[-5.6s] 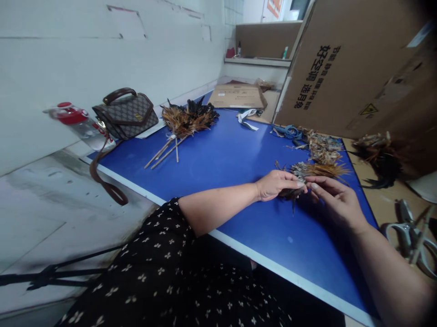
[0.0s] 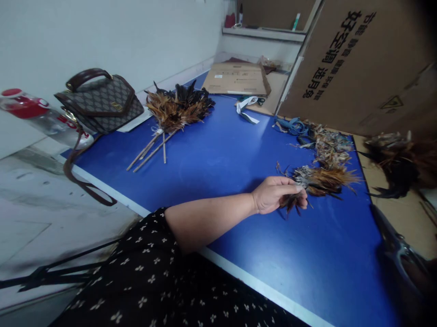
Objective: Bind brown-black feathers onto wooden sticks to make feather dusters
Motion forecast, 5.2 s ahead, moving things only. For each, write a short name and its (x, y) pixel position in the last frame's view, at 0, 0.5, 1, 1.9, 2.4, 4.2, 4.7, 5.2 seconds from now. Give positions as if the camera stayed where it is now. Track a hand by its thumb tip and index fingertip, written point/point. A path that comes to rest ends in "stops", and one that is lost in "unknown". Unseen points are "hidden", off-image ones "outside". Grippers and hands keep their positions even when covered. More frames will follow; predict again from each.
small bunch of brown-black feathers: (292, 200) (294, 216) (293, 214) (291, 216) (293, 217) (297, 213) (301, 220) (305, 219)
large scissors with grey-white handles: (361, 238) (394, 241) stops
left hand: (309, 189)/(304, 196) (316, 210)/(311, 214) (313, 202)/(304, 204) (317, 211)/(306, 214) (311, 209)/(306, 213) (314, 200)/(310, 204) (319, 210)/(315, 213) (299, 179)/(302, 180)

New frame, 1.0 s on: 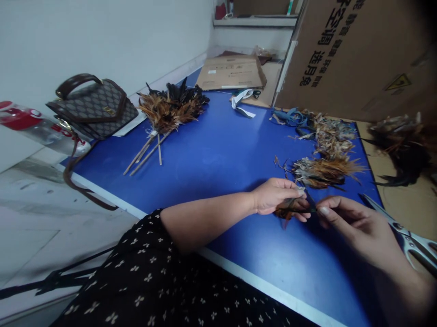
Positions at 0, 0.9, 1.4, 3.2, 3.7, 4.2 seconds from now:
small bunch of brown-black feathers: (292, 209) (291, 212) (293, 213) (297, 208) (300, 215) (305, 214)
left hand: (312, 196)/(304, 198) (318, 205)/(307, 208) (311, 203)/(306, 207) (314, 194)/(311, 198) (319, 203)/(316, 206) (297, 173)/(301, 173)
right hand: (318, 208)/(319, 213) (316, 206)/(313, 198) (313, 209)/(306, 196) (313, 210)/(318, 185) unknown

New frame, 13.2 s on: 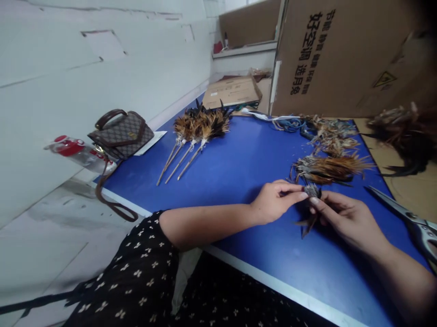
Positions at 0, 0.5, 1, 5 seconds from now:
small bunch of brown-black feathers: (311, 207) (304, 222) (290, 215) (288, 214)
left hand: (307, 196)/(307, 194) (319, 205)/(316, 211) (305, 193)/(302, 204) (305, 190)/(303, 199)
right hand: (308, 205)/(311, 212) (301, 213)/(302, 225) (310, 201)/(306, 187) (330, 172)/(339, 172)

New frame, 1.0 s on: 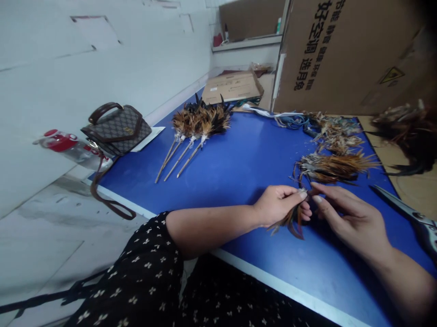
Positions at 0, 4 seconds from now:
right hand: (316, 201)/(311, 186) (342, 171)/(349, 171)

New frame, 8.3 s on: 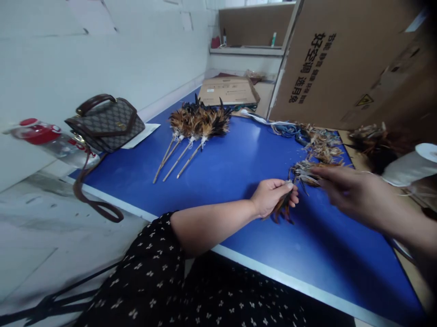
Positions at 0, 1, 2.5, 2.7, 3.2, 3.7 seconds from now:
white binding string: (382, 180) (300, 185) (352, 200) stops
left hand: (297, 184)/(294, 192) (293, 180)/(288, 187) (298, 189)/(295, 195) (299, 190)/(293, 198) (295, 186)/(292, 192) (300, 192)/(291, 200)
right hand: (312, 184)/(302, 175) (308, 188)/(307, 192) (302, 190)/(300, 183) (300, 194)/(296, 182) stops

